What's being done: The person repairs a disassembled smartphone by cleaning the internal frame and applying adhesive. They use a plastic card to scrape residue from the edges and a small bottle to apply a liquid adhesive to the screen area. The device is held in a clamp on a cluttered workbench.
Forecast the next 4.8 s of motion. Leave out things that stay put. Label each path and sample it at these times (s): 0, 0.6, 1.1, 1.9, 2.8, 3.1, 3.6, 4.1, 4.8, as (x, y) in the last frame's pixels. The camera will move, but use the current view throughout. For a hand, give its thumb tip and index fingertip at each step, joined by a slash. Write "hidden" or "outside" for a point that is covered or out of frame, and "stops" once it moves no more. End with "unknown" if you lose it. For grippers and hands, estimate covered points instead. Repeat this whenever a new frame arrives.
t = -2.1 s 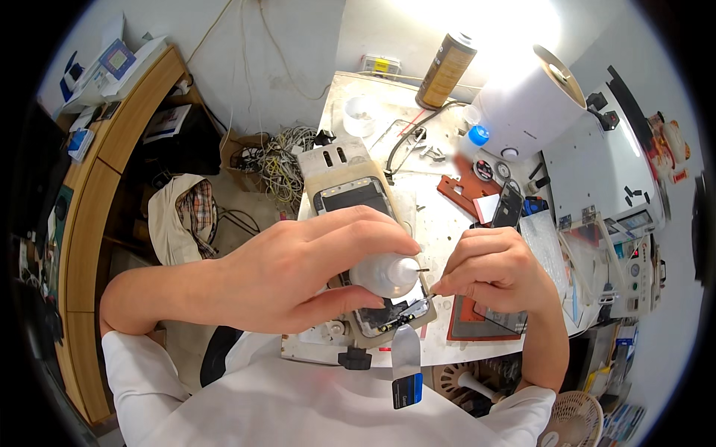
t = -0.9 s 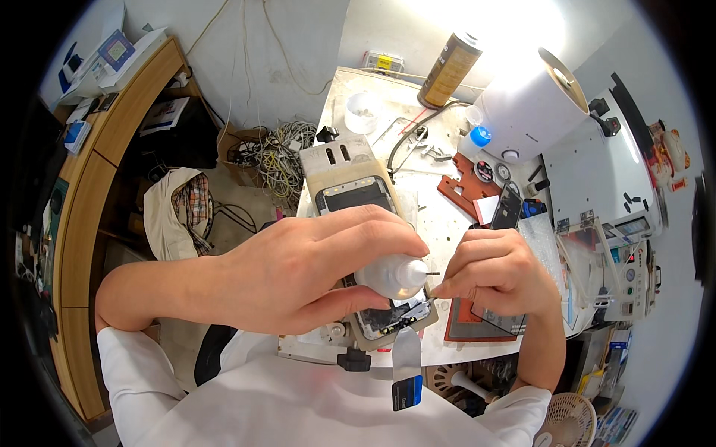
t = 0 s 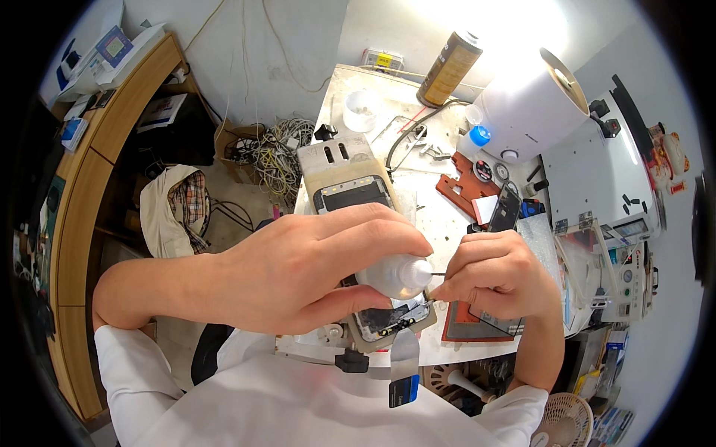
small clear needle-tip bottle: (395, 274) (386, 286) (383, 292) (392, 294) (392, 294) (393, 289) (397, 288) (394, 281) (497, 235)
thin metal spudger: (427, 302) (426, 302) (427, 301) (428, 300) (428, 299) (432, 297) (427, 293) (421, 289) (445, 315)
left hand: (372, 307)/(417, 247) (361, 312)/(410, 251) (359, 315)/(406, 261) (363, 314)/(412, 266) (365, 315)/(414, 265) (371, 316)/(418, 263) (372, 317)/(420, 263) (365, 302)/(404, 239) (452, 239)/(492, 184)
right hand: (452, 297)/(444, 296) (457, 296)/(442, 296) (456, 294)/(442, 294) (456, 293)/(442, 294) (451, 296)/(442, 294) (450, 293)/(439, 293) (449, 293)/(443, 293) (441, 284)/(439, 280) (424, 344)/(427, 325)

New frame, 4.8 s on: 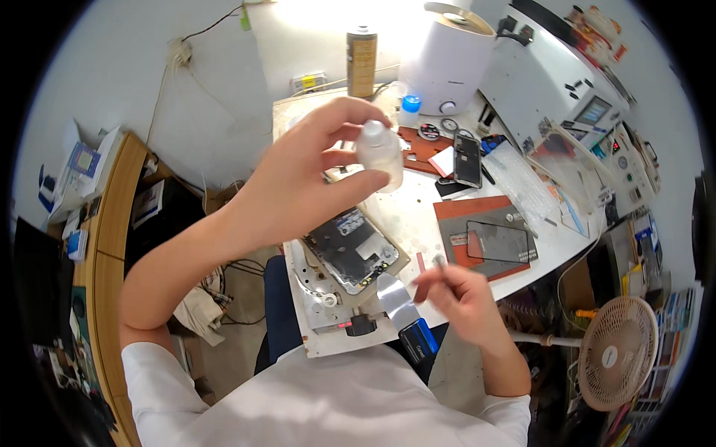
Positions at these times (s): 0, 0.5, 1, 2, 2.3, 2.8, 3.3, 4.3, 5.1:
small clear needle-tip bottle: (379, 156) (503, 189) (423, 191) stops
thin metal spudger: (439, 265) (461, 252) (484, 239) (484, 239) (484, 239) (484, 239) (484, 239) hidden hidden
left hand: (377, 185)/(387, 129) (479, 202)/(467, 147) (261, 246)/(263, 197) (259, 156)/(269, 147) (305, 281)/(311, 263) (334, 299)/(340, 281) (333, 296)/(337, 280) (349, 295)/(334, 287) (344, 289)/(335, 282)
right hand: (424, 295)/(423, 279) (477, 205)/(499, 173) (421, 203)/(436, 179) (412, 299)/(389, 306) (404, 289)/(386, 298) (446, 277)/(418, 290) (425, 279)/(411, 277) (392, 264)/(386, 259) (380, 250)/(383, 245)

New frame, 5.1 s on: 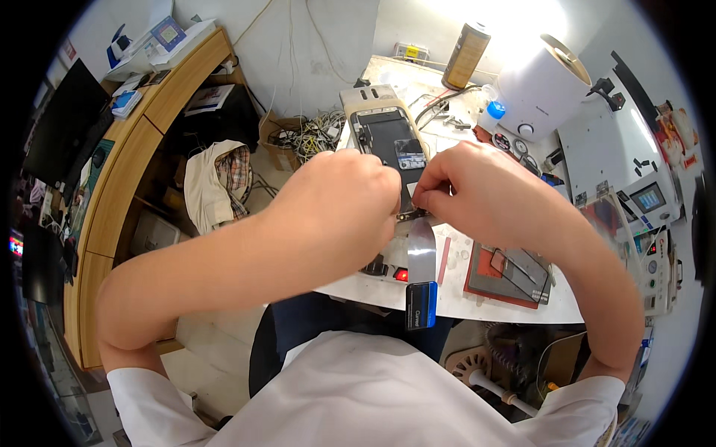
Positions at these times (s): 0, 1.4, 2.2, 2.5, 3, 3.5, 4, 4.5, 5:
thin metal spudger: hidden (505, 246) (454, 204) (451, 203) (443, 203) stops
left hand: (378, 222)/(373, 212) (386, 219)/(377, 207) (394, 224)/(394, 212) (392, 225)/(395, 214) (391, 225)/(395, 213) (392, 227)/(397, 214) (393, 227)/(397, 215) (391, 229)/(396, 216) (385, 227)/(386, 218)
right hand: (429, 202)/(431, 203) (515, 260)/(520, 248) (486, 209)/(475, 197) (484, 204)/(468, 197) (472, 205)/(460, 198) (460, 195)/(457, 192) (461, 194)/(456, 191) stops

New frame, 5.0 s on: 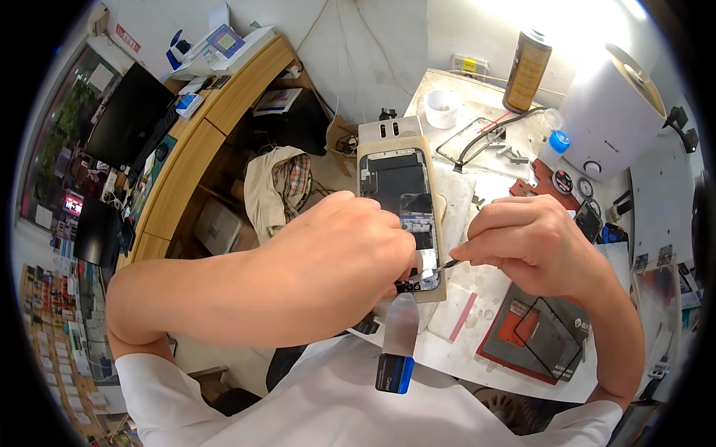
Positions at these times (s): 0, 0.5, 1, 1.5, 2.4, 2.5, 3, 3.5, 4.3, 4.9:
small clear needle-tip bottle: hidden hidden hidden hidden (519, 279) (518, 298) (429, 283) (427, 284) (542, 274) (514, 226)
thin metal spudger: (451, 264) (451, 264) (452, 262) (451, 262) (487, 249) stops
left hand: (379, 287)/(382, 278) (379, 289)/(381, 278) (380, 289)/(383, 278) (392, 276)/(401, 256) (271, 211)/(269, 184) (284, 229)/(279, 207) (339, 286)/(325, 264) (339, 284)/(326, 261) (333, 282)/(321, 261) (317, 341)/(322, 337)
right hand: (487, 256)/(469, 257) (482, 258)/(469, 254) (480, 257)/(470, 254) (484, 258)/(469, 254) (513, 281)/(526, 251) (515, 299)/(522, 268) (478, 291)/(453, 272) (480, 296)/(451, 276) (541, 281)/(562, 260) (486, 322)/(479, 314)

